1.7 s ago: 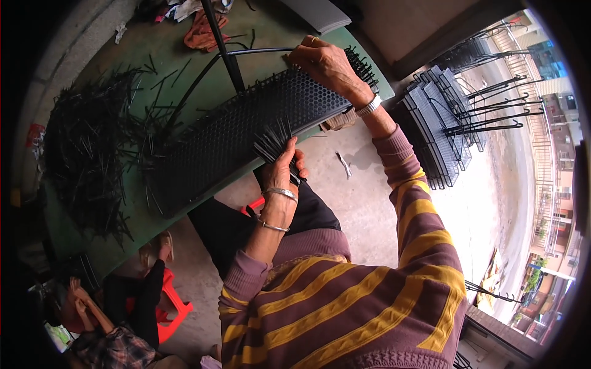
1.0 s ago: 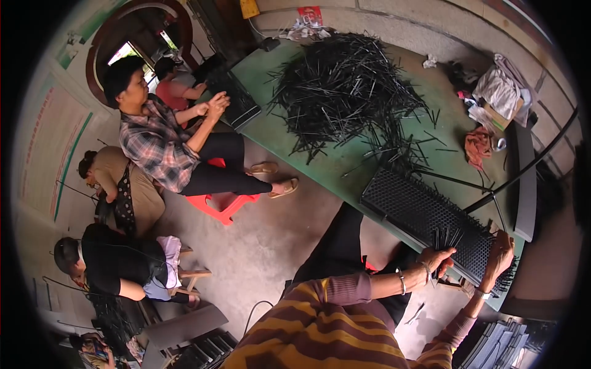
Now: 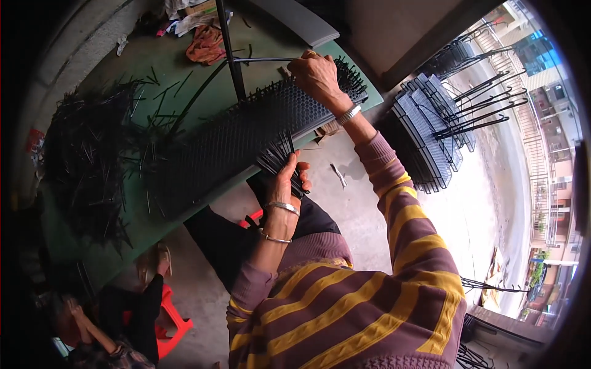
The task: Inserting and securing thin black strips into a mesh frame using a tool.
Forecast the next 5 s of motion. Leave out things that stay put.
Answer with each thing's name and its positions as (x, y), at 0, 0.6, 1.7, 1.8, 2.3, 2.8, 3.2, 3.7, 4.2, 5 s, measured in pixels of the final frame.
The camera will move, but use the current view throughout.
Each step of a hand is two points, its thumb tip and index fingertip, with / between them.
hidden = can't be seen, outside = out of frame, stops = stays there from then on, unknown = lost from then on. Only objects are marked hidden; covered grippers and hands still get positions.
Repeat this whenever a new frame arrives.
right hand: (297, 72)/(292, 71) (294, 75)/(290, 74) (291, 70)/(295, 66) (292, 68)/(296, 63) (293, 65)/(297, 61) (295, 77)/(297, 74) (289, 122)/(288, 124) (318, 73)/(325, 70) (312, 64)/(317, 63) (308, 65)/(308, 64)

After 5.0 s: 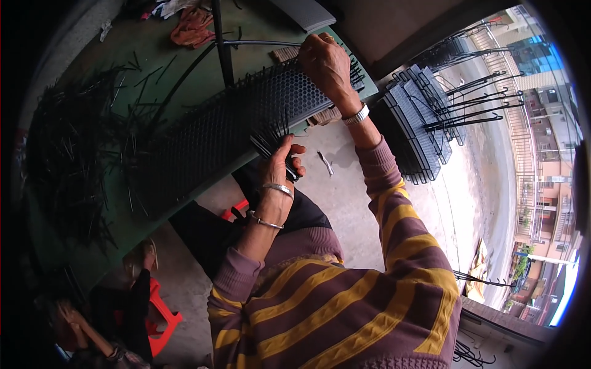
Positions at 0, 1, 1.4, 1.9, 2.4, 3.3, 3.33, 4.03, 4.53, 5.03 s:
bundle of thin black strips: (272, 143) (275, 141) (275, 142) (275, 142) (263, 141) (139, 235) (134, 236) (127, 223) (115, 240) (148, 231)
left hand: (288, 135)/(292, 137) (291, 131)/(295, 132) (293, 132)/(297, 135) (290, 132)/(294, 138) (276, 131)/(284, 132) (140, 216)/(150, 209) (132, 219)/(141, 211) (121, 215)/(121, 212) (113, 227)/(122, 222) (146, 215)/(157, 207)
right hand: (304, 52)/(304, 51) (296, 102)/(293, 99) (320, 53)/(327, 50) (307, 57)/(311, 54) (292, 66)/(297, 55) (153, 133)/(152, 132) (146, 136)/(145, 135) (127, 151)/(124, 149) (125, 156)/(121, 155) (131, 159)/(125, 159)

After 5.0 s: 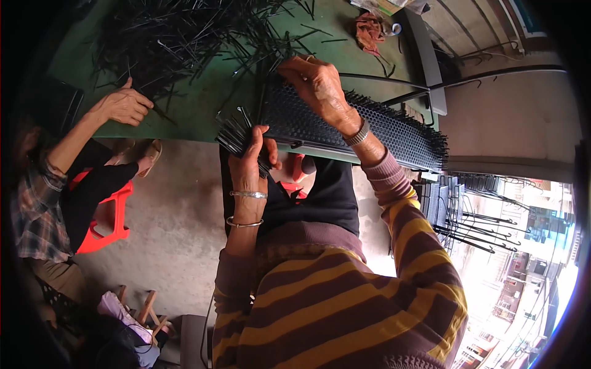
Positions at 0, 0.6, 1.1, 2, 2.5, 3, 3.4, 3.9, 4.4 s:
bundle of thin black strips: (238, 138) (257, 138) (264, 136) (265, 142) (271, 142) (276, 140) stops
left hand: (257, 125)/(267, 128) (275, 130)/(283, 132) (287, 129)/(294, 131) (282, 132)/(289, 128) (291, 137)/(300, 134) (294, 136)/(302, 138) (293, 134)/(299, 134) (301, 134)/(311, 136) (295, 130)/(304, 133)
right hand: (288, 73)/(282, 67) (286, 88)/(282, 74) (289, 114)/(283, 112) (314, 70)/(316, 69) (314, 73)/(313, 73) (303, 77)/(302, 73) (297, 78)/(295, 73) (303, 115)/(299, 112) (336, 79)/(336, 77)

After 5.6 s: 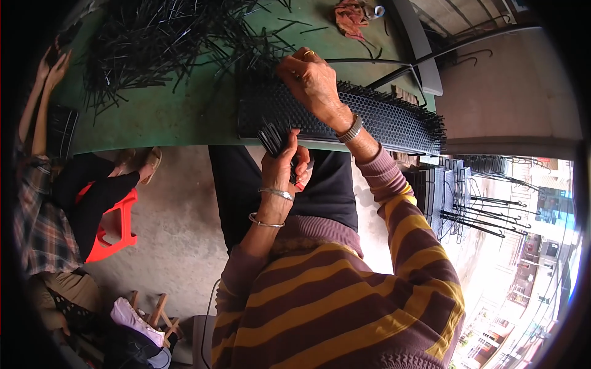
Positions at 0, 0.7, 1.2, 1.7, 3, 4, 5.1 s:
bundle of thin black strips: (275, 140) (280, 135) (276, 136) (287, 144) (288, 144) (282, 136) (292, 142)
single thin black strip: hidden (295, 124) (304, 131) (303, 74) hidden hidden hidden
left hand: (292, 132)/(300, 130) (301, 128)/(311, 138) (298, 128)/(305, 136) (304, 136)/(311, 140) (305, 140)/(313, 145) (295, 131)/(304, 133) (306, 134)/(314, 138)
right hand: (284, 72)/(281, 69) (299, 109)/(289, 108) (312, 102)/(307, 104) (312, 67)/(314, 65) (304, 67)/(301, 66) (299, 78)/(295, 64) (328, 69)/(325, 65)

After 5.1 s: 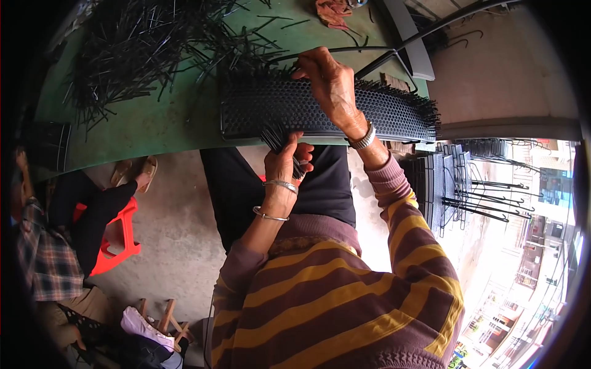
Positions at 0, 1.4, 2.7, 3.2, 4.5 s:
right hand: (307, 62)/(304, 58) (294, 109)/(291, 108) (306, 69)/(306, 67) (305, 61)/(304, 59) (298, 69)/(297, 66)

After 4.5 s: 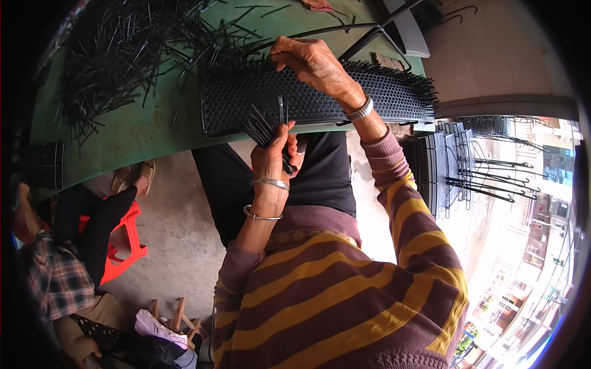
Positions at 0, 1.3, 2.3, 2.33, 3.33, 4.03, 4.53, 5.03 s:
bundle of thin black strips: (267, 131) (264, 132) (270, 134) (271, 133) (276, 133) (272, 125) (283, 124) (278, 129)
single thin black strip: (281, 111) (289, 121) hidden hidden hidden hidden hidden hidden
left hand: (283, 122)/(292, 124) (281, 118)/(294, 123) (287, 120)/(296, 127) (287, 119)/(297, 126) (290, 125)/(297, 132) (293, 115)/(299, 118) (301, 117)/(312, 127) (294, 114)/(306, 120)
right hand: (276, 57)/(275, 54) (291, 98)/(290, 101) (289, 58)/(286, 55) (288, 60)/(285, 56) (314, 51)/(315, 48) (296, 67)/(299, 58) (303, 98)/(302, 100) (334, 58)/(333, 56)

